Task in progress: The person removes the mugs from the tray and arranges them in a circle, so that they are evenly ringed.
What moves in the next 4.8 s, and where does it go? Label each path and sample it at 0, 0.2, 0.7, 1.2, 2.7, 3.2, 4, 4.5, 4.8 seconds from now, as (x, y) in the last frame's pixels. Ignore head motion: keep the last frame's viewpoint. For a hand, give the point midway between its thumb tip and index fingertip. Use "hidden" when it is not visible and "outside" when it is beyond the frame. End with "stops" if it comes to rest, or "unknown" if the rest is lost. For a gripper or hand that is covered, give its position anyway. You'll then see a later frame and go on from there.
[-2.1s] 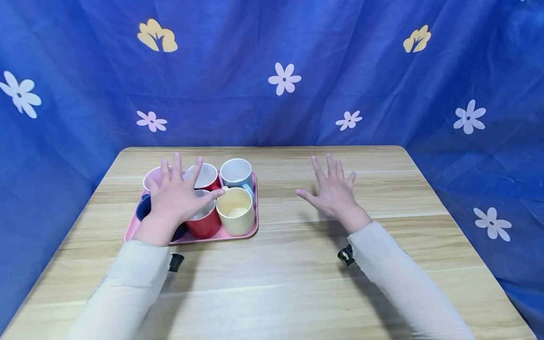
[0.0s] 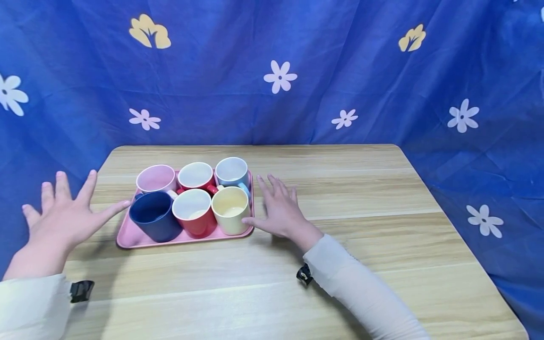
pale yellow mug: (231, 210) (231, 210) (231, 210) (231, 210) (231, 209) (231, 209) (235, 202) (244, 189) (259, 179)
left hand: (91, 187) (87, 191) (95, 203) (102, 213) (115, 223) (116, 223) (110, 223) stops
right hand: (236, 196) (233, 199) (227, 204) (223, 208) (215, 205) (216, 203) (218, 196) (229, 182) (244, 171)

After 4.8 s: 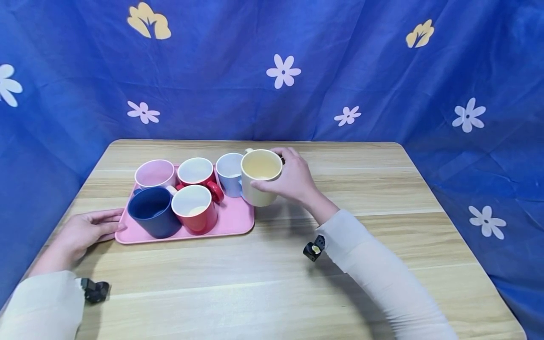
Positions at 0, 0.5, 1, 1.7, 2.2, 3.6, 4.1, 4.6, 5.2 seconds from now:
pale yellow mug: (261, 177) (285, 169) (300, 166) (315, 162) (327, 160) (336, 158) stops
right hand: (246, 169) (270, 160) (287, 157) (304, 154) (316, 152) (326, 152) (326, 152) (329, 152) (315, 152)

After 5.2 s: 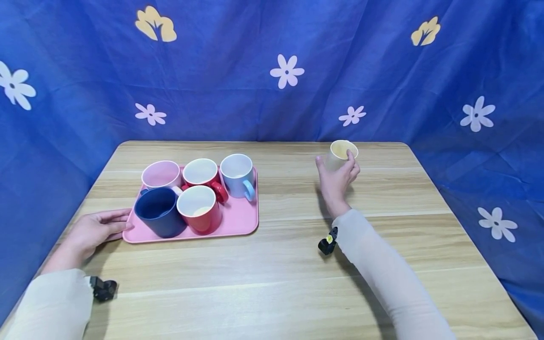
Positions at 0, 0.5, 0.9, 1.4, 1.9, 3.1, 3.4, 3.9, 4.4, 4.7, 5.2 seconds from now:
red mug with white inside: (200, 210) (200, 210) (200, 210) (200, 210) (200, 210) (198, 209) (198, 209) (199, 210) (201, 211) (202, 212) (210, 199)
right hand: (319, 152) (275, 159) (236, 173) (205, 197) (193, 206) (183, 208) (182, 207) (182, 207) (184, 206) (185, 205) (195, 193)

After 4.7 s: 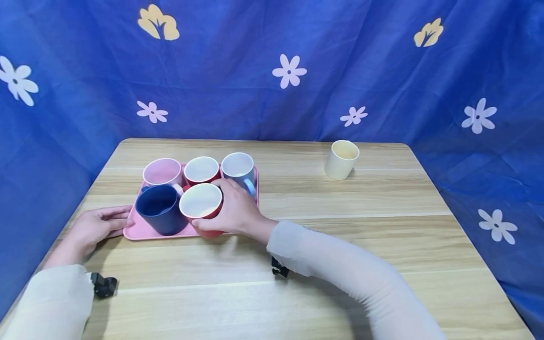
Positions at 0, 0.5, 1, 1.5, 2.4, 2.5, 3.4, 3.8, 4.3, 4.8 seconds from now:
red mug with white inside: (203, 211) (211, 198) (241, 178) (279, 166) (338, 147) (345, 146) (379, 146) (381, 153) (377, 164) (371, 170)
right hand: (186, 204) (196, 191) (226, 172) (265, 156) (328, 138) (336, 136) (372, 135) (374, 142) (369, 156) (363, 162)

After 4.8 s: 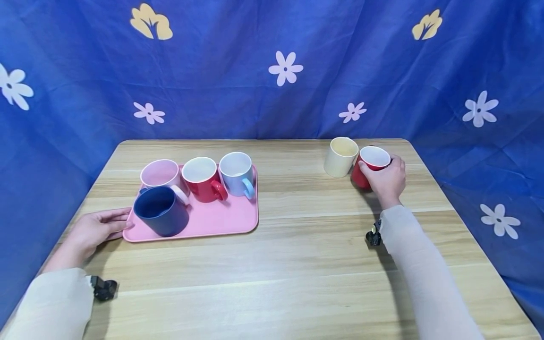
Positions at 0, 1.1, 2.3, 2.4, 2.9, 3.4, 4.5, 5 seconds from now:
right hand: (362, 159) (359, 161) (359, 165) (358, 166) (366, 157) (355, 140) (275, 155) (242, 168)

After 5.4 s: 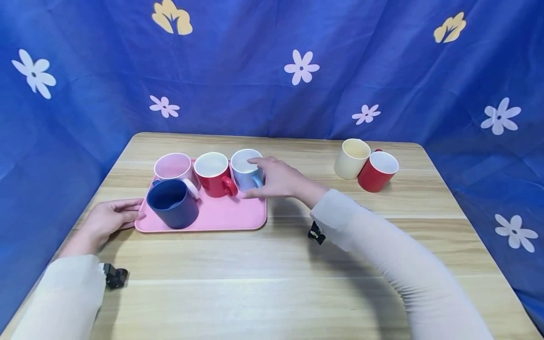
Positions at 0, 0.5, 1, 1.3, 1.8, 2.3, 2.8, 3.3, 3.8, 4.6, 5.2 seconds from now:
dark blue mug: (173, 203) (173, 203) (173, 203) (173, 203) (173, 203) (170, 203) (170, 204) (171, 203) (179, 211) (222, 212) (256, 208)
right hand: (230, 177) (206, 193) (183, 201) (170, 200) (159, 201) (157, 198) (156, 199) (156, 198) (159, 204) (205, 206) (241, 200)

